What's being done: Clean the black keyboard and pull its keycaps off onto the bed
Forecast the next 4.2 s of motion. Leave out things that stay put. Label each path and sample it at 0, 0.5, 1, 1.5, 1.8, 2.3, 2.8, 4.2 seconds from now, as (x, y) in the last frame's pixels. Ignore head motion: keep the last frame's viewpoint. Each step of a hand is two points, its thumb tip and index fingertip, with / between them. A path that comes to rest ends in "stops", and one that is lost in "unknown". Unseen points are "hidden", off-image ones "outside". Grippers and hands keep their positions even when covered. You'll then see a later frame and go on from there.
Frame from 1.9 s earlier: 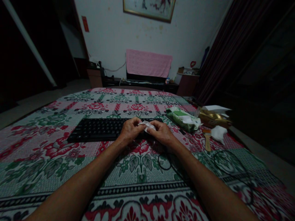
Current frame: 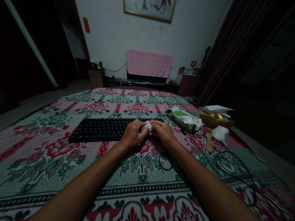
small white wet wipe: (147, 126) (146, 128) (151, 131) (157, 132) (159, 131) (162, 130) (163, 132) (163, 134)
left hand: (148, 129)/(148, 126) (143, 129)/(145, 128) (148, 131)/(150, 134) (154, 132)/(155, 136) (157, 131)/(158, 134) (157, 132)/(158, 134) (158, 134)/(159, 135) (160, 138)/(160, 139)
right hand: (152, 125)/(148, 123) (160, 135)/(154, 121) (165, 122)/(161, 117) (169, 126)/(162, 121) (169, 127)/(162, 121) (167, 126)/(161, 122) stops

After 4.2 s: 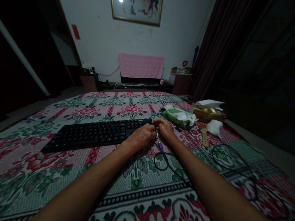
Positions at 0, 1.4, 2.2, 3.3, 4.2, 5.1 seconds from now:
small white wet wipe: (157, 133) (148, 131) (144, 133) (148, 135) (145, 135) (142, 132)
left hand: (154, 138)/(154, 139) (142, 133)/(147, 134) (139, 134)/(143, 136) (143, 136)/(145, 138) (140, 135)/(144, 138) (137, 132)/(141, 135)

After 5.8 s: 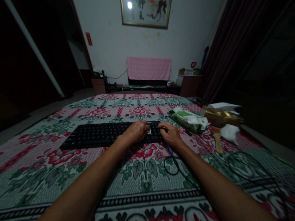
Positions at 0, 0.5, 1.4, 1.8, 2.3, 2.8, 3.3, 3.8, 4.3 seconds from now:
small white wet wipe: (149, 131) (147, 130) (148, 137) (149, 137) (152, 137) (147, 138) (143, 138) (141, 137) (140, 136)
left hand: (145, 131)/(149, 132) (143, 129)/(147, 129) (144, 138)/(147, 140) (146, 138)/(147, 141) (149, 140)/(150, 140) (142, 136)/(146, 140) (139, 136)/(142, 140) (136, 135)/(140, 139) (135, 135)/(138, 139)

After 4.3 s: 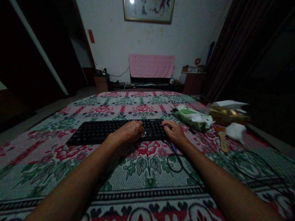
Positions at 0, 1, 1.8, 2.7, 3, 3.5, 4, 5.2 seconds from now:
black keyboard: (119, 130) (119, 131) (119, 131) (120, 130) (120, 130) (118, 131) (118, 133) (125, 134)
small white wet wipe: (144, 134) (148, 128) (151, 130) (149, 124) (151, 124) (148, 122) (146, 124) (152, 123)
left hand: (139, 133)/(142, 136) (144, 128)/(147, 130) (145, 130)/(149, 132) (150, 125)/(151, 124) (145, 124)/(147, 122) (130, 121)/(129, 123) (139, 136)/(137, 122) (145, 144)/(144, 121)
right hand: (166, 127)/(161, 126) (166, 127)/(162, 127) (166, 127)/(162, 126) (152, 128)/(149, 124) (154, 126)/(152, 124) (150, 122)/(148, 121) (149, 124)/(147, 123) (154, 122)/(153, 121)

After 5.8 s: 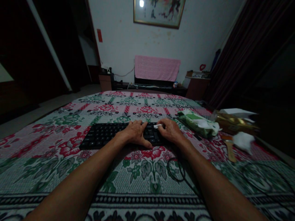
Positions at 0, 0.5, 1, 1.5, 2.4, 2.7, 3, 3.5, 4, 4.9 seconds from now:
small white wet wipe: (157, 126) (157, 127) (155, 126) (156, 126) (158, 125) (163, 122) (158, 125) (165, 124) (164, 125) (159, 124)
left hand: (150, 147)/(148, 123) (151, 148)/(148, 124) (151, 147)/(148, 124) (150, 149)/(148, 125) (152, 152)/(149, 127) (152, 152)/(149, 126) (152, 152)/(150, 126) (152, 152)/(150, 126) (152, 152)/(150, 127) (144, 152)/(146, 124)
right hand: (160, 125)/(158, 125) (160, 127)/(158, 126) (159, 125)/(156, 124) (160, 125)/(156, 124) (161, 124)/(158, 123) (166, 122)/(163, 120) (162, 125)/(158, 123) (168, 124)/(164, 122) (167, 125)/(163, 123) (163, 125)/(159, 123)

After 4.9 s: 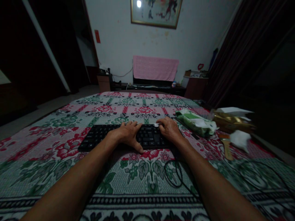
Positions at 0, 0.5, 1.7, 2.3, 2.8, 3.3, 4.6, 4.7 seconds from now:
black keyboard: (131, 137) (138, 138) (139, 138) (138, 137) (139, 137) (138, 137) (136, 135) (136, 135)
small white wet wipe: (157, 125) (155, 126) (152, 126) (152, 128) (151, 128) (152, 129) (159, 119) (157, 121)
left hand: (142, 153)/(144, 124) (149, 153)/(148, 125) (149, 153)/(147, 126) (150, 152)/(146, 127) (149, 152)/(147, 126) (149, 153)/(147, 126) (148, 148)/(145, 125) (148, 148)/(145, 125)
right hand: (161, 125)/(157, 123) (158, 125)/(155, 124) (156, 126)/(151, 124) (156, 127)/(151, 126) (155, 128)/(151, 127) (156, 129)/(152, 127) (163, 119)/(159, 117) (161, 121)/(157, 120)

